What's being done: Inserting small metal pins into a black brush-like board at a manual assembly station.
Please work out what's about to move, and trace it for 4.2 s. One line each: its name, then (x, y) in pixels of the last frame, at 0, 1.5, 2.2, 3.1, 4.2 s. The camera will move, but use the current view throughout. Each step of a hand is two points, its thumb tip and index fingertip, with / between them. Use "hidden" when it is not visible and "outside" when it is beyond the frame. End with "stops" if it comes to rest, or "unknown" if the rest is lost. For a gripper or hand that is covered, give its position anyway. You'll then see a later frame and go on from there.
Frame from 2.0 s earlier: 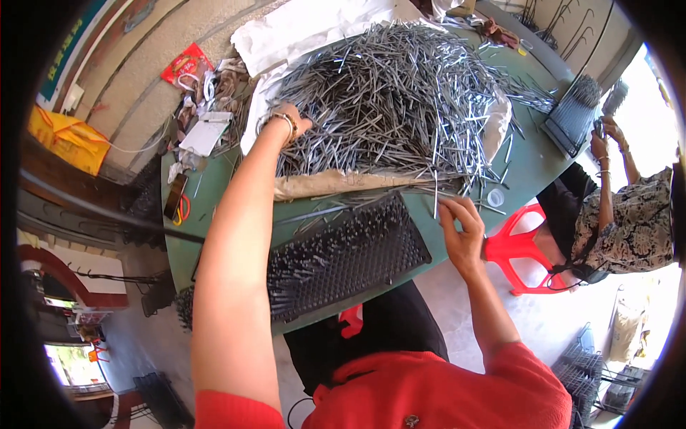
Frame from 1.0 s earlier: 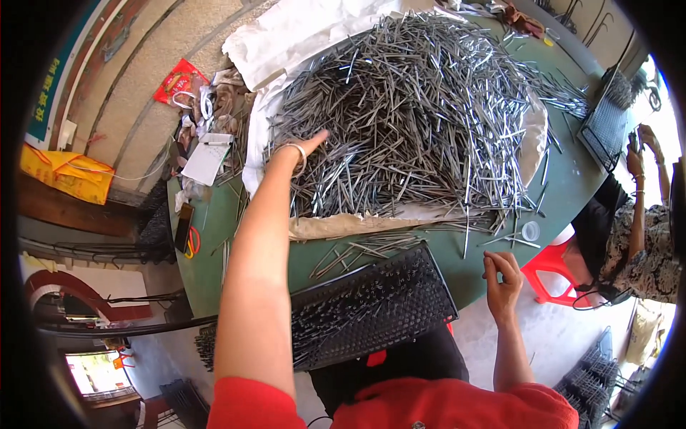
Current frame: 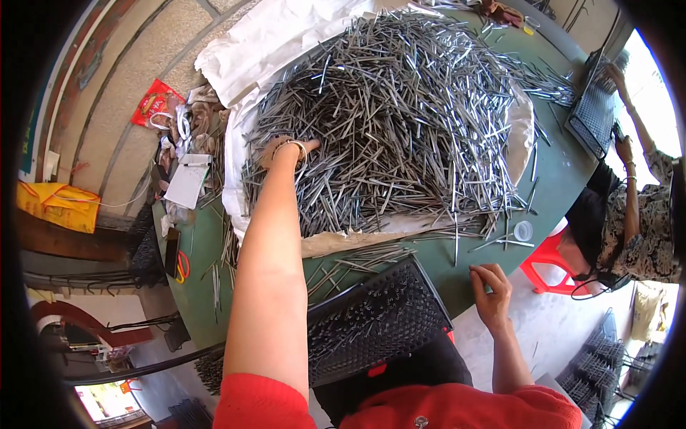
bundle of metal pins: (274, 137) (254, 139) (247, 120) (249, 138) (227, 142)
left hand: (305, 146)/(269, 147) (276, 142)/(259, 137) (267, 135)/(260, 139) (284, 150)/(275, 130) (242, 118)/(239, 118)
right hand: (472, 274)/(470, 268) (465, 277)/(463, 271) (471, 282)/(471, 274) (256, 155)/(243, 150) (304, 110)/(276, 121)

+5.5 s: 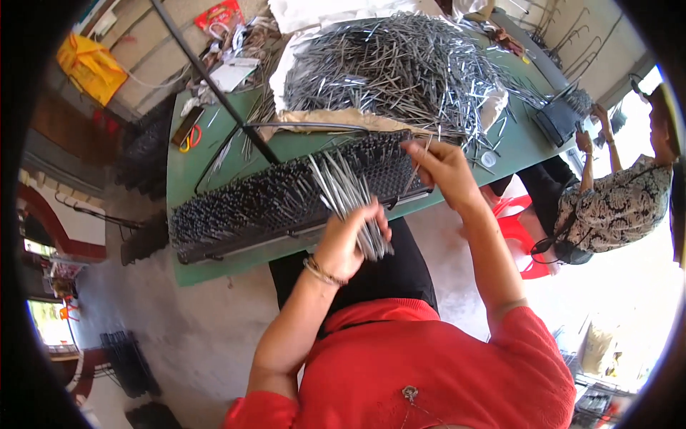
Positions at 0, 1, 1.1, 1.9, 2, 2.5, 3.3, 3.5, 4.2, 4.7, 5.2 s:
bundle of metal pins: (352, 206) (341, 236) (341, 236) (350, 237) (350, 236) (349, 235) (350, 235) (348, 235) (368, 242) (363, 241) (362, 241)
left hand: (373, 204)/(378, 208) (357, 244)/(362, 238) (357, 244)/(362, 238) (365, 242)/(370, 233) (364, 240)/(370, 231) (359, 236)/(368, 233) (355, 231)/(366, 232) (356, 232)/(363, 228) (382, 237)/(384, 235) (375, 236)/(379, 236) (375, 236)/(379, 235)
right hand: (413, 146)/(403, 146) (342, 155)/(341, 138) (342, 157)/(341, 140) (370, 168)/(368, 170) (373, 153)/(369, 153) (363, 150)/(360, 142) (359, 173)/(355, 160) (345, 187)/(346, 169) (373, 178)/(370, 177) (387, 138)/(387, 133) (374, 155)/(372, 143)

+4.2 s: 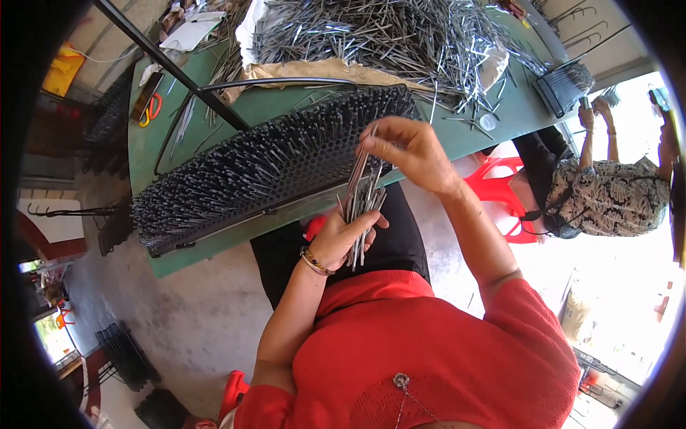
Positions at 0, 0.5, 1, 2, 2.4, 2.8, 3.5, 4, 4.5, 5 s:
bundle of metal pins: (359, 217) (353, 216) (352, 216) (342, 213) (334, 216) (338, 224) (335, 220) (336, 221) (335, 219) (332, 216)
left hand: (375, 212)/(377, 208) (367, 210)/(371, 209) (367, 210)/(371, 208) (357, 212)/(362, 194) (351, 215)/(356, 199) (352, 223)/(359, 203) (352, 218)/(357, 208) (352, 220)/(359, 211) (351, 219)/(357, 207) (351, 220)/(355, 203)
right hand: (367, 145)/(363, 142) (385, 96)/(383, 89) (368, 115)/(365, 101) (365, 119)/(359, 102) (344, 173)/(349, 168) (345, 144)/(345, 149) (323, 133)/(319, 117) (329, 132)/(327, 116) (321, 142)/(309, 129) (336, 181)/(339, 187)

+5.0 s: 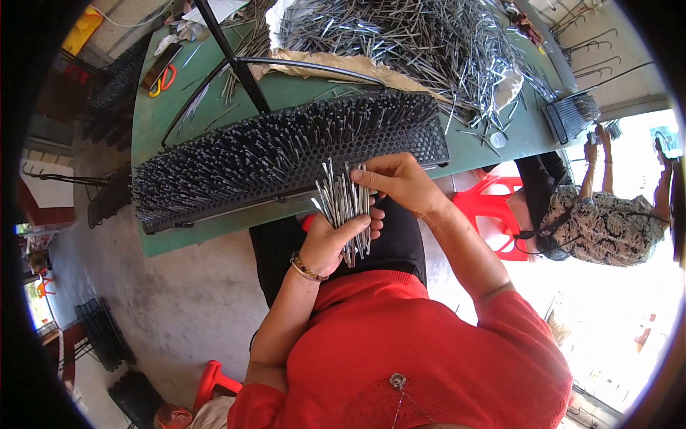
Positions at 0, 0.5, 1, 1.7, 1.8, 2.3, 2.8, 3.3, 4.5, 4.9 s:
bundle of metal pins: (346, 211) (345, 211) (344, 212) (339, 210) (339, 210) (335, 222) (335, 221) (335, 220) hidden (338, 220)
left hand: (365, 217)/(370, 201) (362, 214)/(366, 200) (360, 215)/(363, 198) (357, 212)/(361, 194) (356, 210)/(361, 194) (351, 222)/(357, 209) stops
right hand: (356, 176)/(357, 183) (381, 112)/(379, 104) (368, 132)/(366, 116) (352, 186)/(357, 184) (353, 182)/(356, 185) (327, 126)/(327, 114) (303, 133)/(304, 118) (299, 139)/(296, 124) (300, 141)/(299, 129) (308, 141)/(305, 129)

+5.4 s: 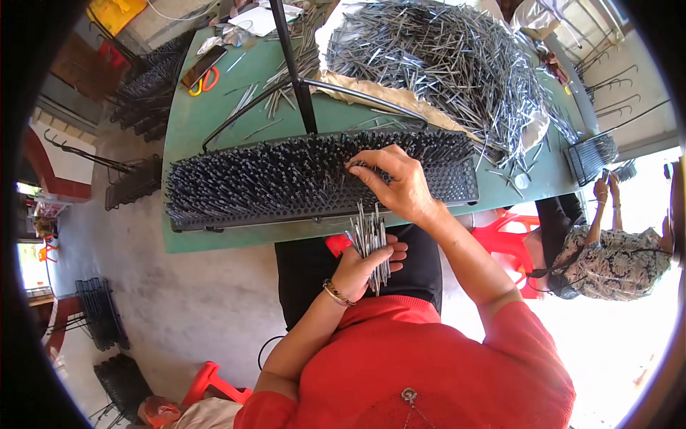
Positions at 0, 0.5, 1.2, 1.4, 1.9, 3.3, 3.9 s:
right hand: (359, 172)/(357, 161) (350, 180)/(342, 162) (374, 180)/(371, 163) (375, 207)/(373, 201) (392, 173)/(389, 166) (415, 153)/(407, 147) (391, 168)/(386, 154)

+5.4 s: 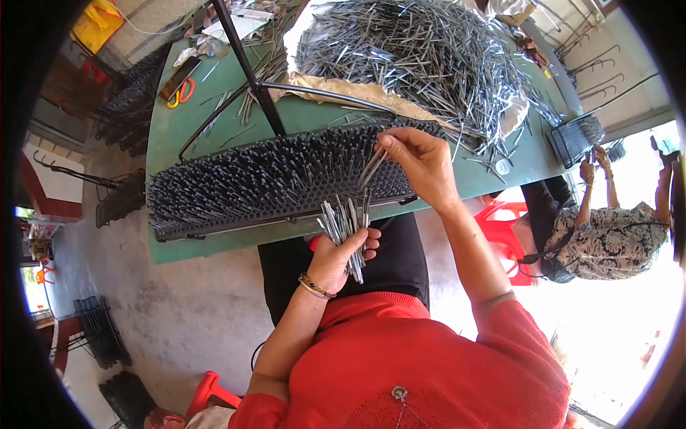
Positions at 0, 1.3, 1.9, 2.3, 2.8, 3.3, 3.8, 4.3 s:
right hand: (384, 142)/(378, 142) (364, 166)/(363, 151) (347, 166)/(346, 155) (327, 165)/(325, 149) (325, 173)/(321, 156) (341, 204)/(345, 191) (357, 168)/(357, 153) (345, 165)/(343, 148)

